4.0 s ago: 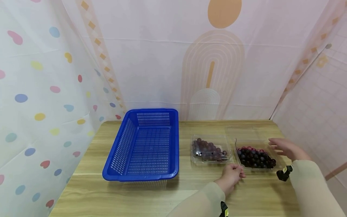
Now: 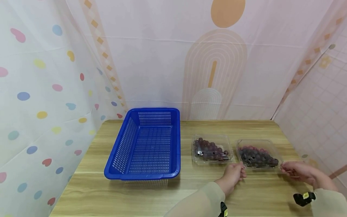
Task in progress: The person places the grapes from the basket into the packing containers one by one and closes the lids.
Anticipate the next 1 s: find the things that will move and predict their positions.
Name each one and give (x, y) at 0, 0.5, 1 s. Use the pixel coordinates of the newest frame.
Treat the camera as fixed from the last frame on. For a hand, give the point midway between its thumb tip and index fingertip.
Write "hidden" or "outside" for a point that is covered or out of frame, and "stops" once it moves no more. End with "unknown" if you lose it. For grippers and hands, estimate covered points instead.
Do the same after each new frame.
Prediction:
right hand: (271, 167) (269, 153) (264, 152)

